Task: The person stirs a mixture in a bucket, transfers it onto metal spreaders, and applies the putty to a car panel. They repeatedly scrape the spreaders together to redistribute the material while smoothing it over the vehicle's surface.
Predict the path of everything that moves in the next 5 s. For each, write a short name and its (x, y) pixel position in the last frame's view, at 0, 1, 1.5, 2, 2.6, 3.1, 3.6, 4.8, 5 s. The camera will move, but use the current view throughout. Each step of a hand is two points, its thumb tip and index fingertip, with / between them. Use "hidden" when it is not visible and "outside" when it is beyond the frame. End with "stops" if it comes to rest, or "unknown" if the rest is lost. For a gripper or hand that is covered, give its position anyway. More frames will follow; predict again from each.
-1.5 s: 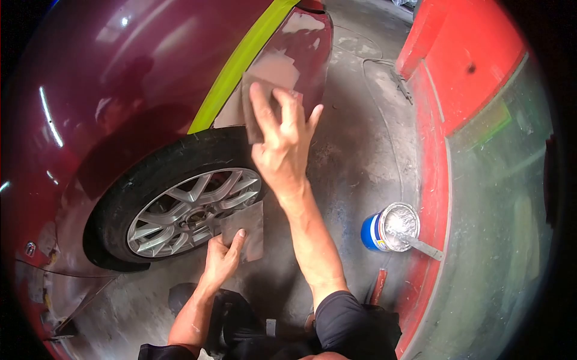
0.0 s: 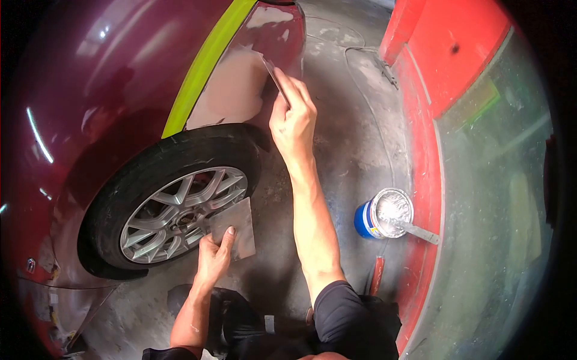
flat metal putty spreader: (276, 81) (261, 75) (237, 135) (260, 74) (251, 119) (241, 98) (256, 116) (239, 156) (299, 144)
flat metal putty spreader: (232, 229) (226, 232) (230, 232) (224, 232) (229, 231) (222, 237) (230, 233) (220, 236) (203, 227)
left hand: (232, 228)/(235, 238) (226, 230)/(230, 240) (231, 228)/(232, 240) (224, 230)/(227, 236) (228, 231)/(229, 245) (224, 235)/(228, 240) (232, 232)/(233, 242) (219, 234)/(224, 244) (196, 230)/(203, 229)
right hand: (282, 101)/(280, 71) (272, 95)/(267, 62) (246, 152)/(235, 119) (271, 94)/(263, 58) (261, 137)/(247, 103) (244, 120)/(233, 82) (263, 126)/(257, 97) (240, 161)/(231, 140) (297, 158)/(296, 142)

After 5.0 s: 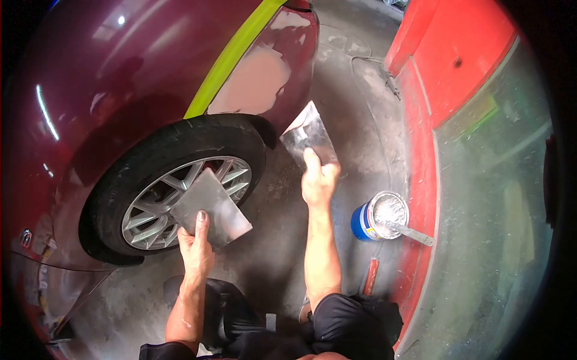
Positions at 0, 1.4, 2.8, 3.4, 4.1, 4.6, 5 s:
flat metal putty spreader: (308, 138) (295, 83) (273, 146) (268, 176) (280, 235) (263, 253) (269, 257)
flat metal putty spreader: (211, 210) (206, 217) (221, 204) (240, 189) (245, 201) (245, 200) (253, 199)
left hand: (204, 212)/(210, 212) (196, 220)/(200, 217) (210, 204)/(213, 201) (234, 190)/(238, 181) (241, 200)/(242, 197) (242, 198)/(241, 194) (248, 197)/(250, 191)
right hand: (305, 151)/(305, 136) (298, 98)/(297, 79) (281, 154)/(278, 138) (301, 198)/(270, 169) (297, 237)/(282, 233) (278, 253)/(272, 254) (284, 256)/(280, 257)

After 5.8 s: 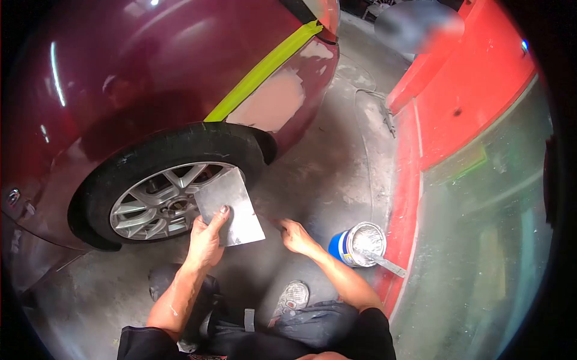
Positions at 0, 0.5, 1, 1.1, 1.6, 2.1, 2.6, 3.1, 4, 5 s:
flat metal putty spreader: (278, 225) (271, 254) (272, 248) (274, 245) (273, 235) (273, 239) (271, 244) (271, 238) (289, 204) (284, 213)
flat metal putty spreader: (229, 208) (238, 215) (235, 213) (235, 215) (243, 215) (248, 214) (243, 213) (242, 210) (243, 211) (254, 203)
left hand: (226, 209)/(231, 206) (236, 214)/(245, 213) (230, 213)/(239, 208) (230, 214)/(238, 209) (239, 213)/(244, 209) (243, 210)/(248, 206) (240, 210)/(243, 205) (238, 209)/(241, 203) (239, 207)/(245, 215) (255, 201)/(264, 197)
right hand: (287, 231)/(274, 219) (278, 255)/(268, 250) (278, 252)/(267, 243) (279, 250)/(269, 243) (283, 243)/(269, 234) (280, 246)/(271, 240) (276, 250)/(270, 246) (280, 246)/(267, 237) (299, 220)/(288, 200) (294, 238)/(272, 221)

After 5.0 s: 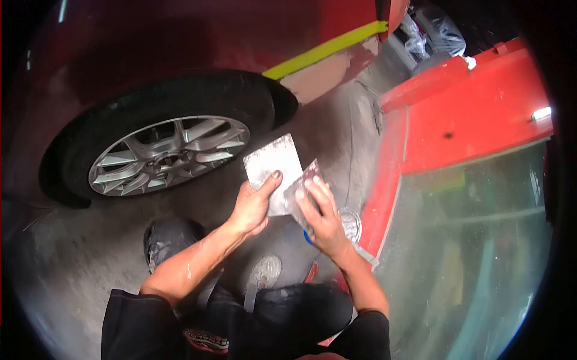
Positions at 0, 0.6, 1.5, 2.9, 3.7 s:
flat metal putty spreader: (306, 191) (317, 232) (357, 182) hidden hidden
flat metal putty spreader: (273, 175) (284, 176) (266, 236) hidden hidden
left hand: (277, 172)/(284, 169) (284, 177)/(290, 173) (273, 233)/(267, 238) unknown
right hand: (307, 217)/(296, 197) (335, 211)/(323, 209) (364, 189)/(362, 179) unknown

